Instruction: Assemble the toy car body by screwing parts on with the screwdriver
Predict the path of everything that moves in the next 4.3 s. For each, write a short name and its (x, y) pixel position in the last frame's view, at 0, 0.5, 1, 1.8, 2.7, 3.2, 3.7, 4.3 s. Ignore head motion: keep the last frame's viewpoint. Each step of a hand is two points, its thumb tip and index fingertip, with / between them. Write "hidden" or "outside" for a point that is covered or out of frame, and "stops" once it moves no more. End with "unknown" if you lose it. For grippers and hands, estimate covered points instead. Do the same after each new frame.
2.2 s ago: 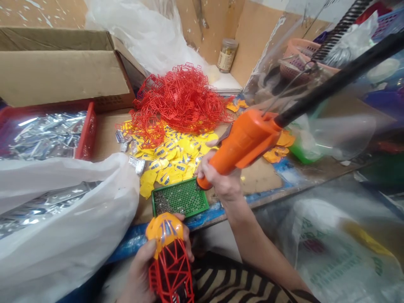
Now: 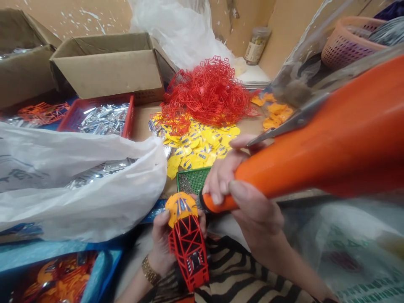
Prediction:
orange electric screwdriver: hidden hidden hidden (279, 137) (274, 134) (252, 150) (269, 121) (290, 84)
toy car body with red frame and orange hood: (187, 239) (187, 240) (189, 241) (189, 230) (198, 209) (169, 209) (175, 210) (180, 230)
left hand: (171, 211)/(191, 208) (172, 213)/(187, 207) (172, 213)/(197, 206) (198, 240)/(194, 200) (189, 218)/(190, 190) (198, 212)/(205, 202) (204, 220)/(210, 210) (181, 236)/(189, 198)

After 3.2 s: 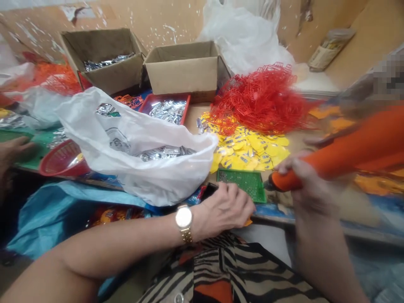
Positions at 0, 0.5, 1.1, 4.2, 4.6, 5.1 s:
orange electric screwdriver: (341, 156) (364, 132) (394, 102) outside stops
toy car body with red frame and orange hood: (211, 195) (217, 197) (224, 215) (207, 184) (192, 194) (189, 198)
left hand: (240, 205)/(245, 199) (244, 215)/(249, 208) (228, 218)/(232, 191) unknown

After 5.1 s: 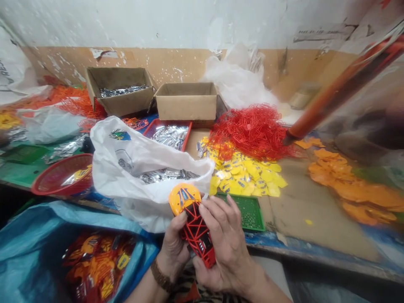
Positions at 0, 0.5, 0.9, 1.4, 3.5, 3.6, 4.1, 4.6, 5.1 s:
toy car body with red frame and orange hood: (193, 225) (195, 244) (181, 193) (191, 206) (206, 209) (211, 212) (222, 231) (241, 261) (245, 260)
yellow roof panel with blue markings: hidden hidden hidden hidden (227, 183) (231, 186) (261, 211) (257, 277) (257, 274)
left hand: (185, 213)/(197, 206) (191, 254)/(209, 231) (178, 185)/(190, 183) (186, 196)/(199, 187) (208, 205)/(205, 190) (214, 207)/(209, 190) (222, 209)/(239, 218) (243, 245)/(251, 245) (250, 254)/(252, 247)
right hand: (196, 256)/(199, 209) (227, 185)/(223, 172) (239, 181)/(237, 180) (218, 184)/(213, 180) (230, 195)/(228, 181) (232, 196)/(231, 184) (261, 219)/(262, 203) (261, 288)/(259, 264) (259, 288)/(257, 255)

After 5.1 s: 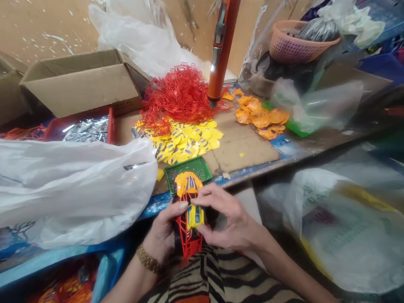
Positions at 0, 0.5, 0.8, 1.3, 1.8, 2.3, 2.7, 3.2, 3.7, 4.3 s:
yellow roof panel with blue markings: (196, 216) (192, 208) (193, 207) (194, 203) (195, 205) (196, 206) (197, 210) (197, 212) (190, 217) (195, 211)
left hand: (188, 205)/(195, 199) (185, 199)/(192, 196) (187, 201)/(195, 197) (191, 198)/(198, 188) (191, 198)/(200, 189) (191, 200)/(199, 188) (194, 214)/(200, 188) (193, 215)/(201, 189) (185, 219)/(195, 198) (191, 209)/(195, 192)
right hand: (202, 225)/(191, 203) (198, 220)/(189, 196) (199, 216)/(188, 194) (198, 212)/(191, 193) (197, 216)/(192, 195) (198, 215)/(191, 197) (199, 217)/(195, 199) (200, 218)/(196, 206) (198, 214)/(202, 197) (198, 213)/(199, 196)

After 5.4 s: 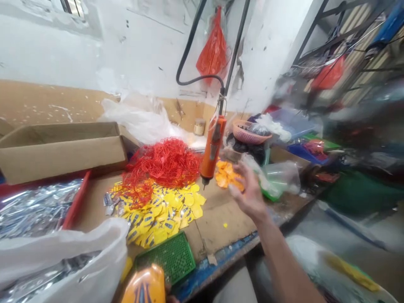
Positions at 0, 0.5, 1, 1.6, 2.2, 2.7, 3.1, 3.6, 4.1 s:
orange electric screwdriver: (213, 147) (214, 165) (221, 167) (231, 189) (223, 197) (223, 195) (220, 199) (222, 199) (238, 196)
right hand: (229, 187)/(235, 166) (197, 179)/(206, 167) (191, 212)/(187, 189) (191, 225)/(195, 210) (188, 228)/(195, 230) (187, 230)/(194, 231) (186, 230)/(192, 234) (186, 230)/(194, 239) (197, 236)/(202, 234)

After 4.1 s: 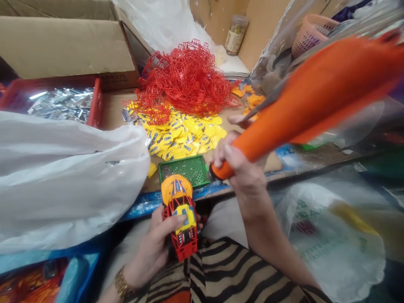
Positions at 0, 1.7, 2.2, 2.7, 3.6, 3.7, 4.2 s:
orange electric screwdriver: (297, 109) (306, 163) (311, 164) (316, 166) (307, 71) (296, 79) (260, 114)
toy car body with red frame and orange hood: (180, 215) (183, 213) (183, 214) (182, 216) (187, 242) (188, 239) (162, 211)
yellow roof panel with blue markings: (185, 217) (190, 214) (189, 215) (188, 217) (188, 260) (187, 258) (166, 218)
left hand: (187, 215)/(189, 204) (194, 211)/(186, 196) (193, 211)/(185, 198) (192, 219)/(187, 204) (184, 281)/(201, 237) (185, 279)/(200, 236) (168, 226)/(176, 202)
right hand: (224, 146)/(231, 146) (214, 189)/(236, 205) unknown

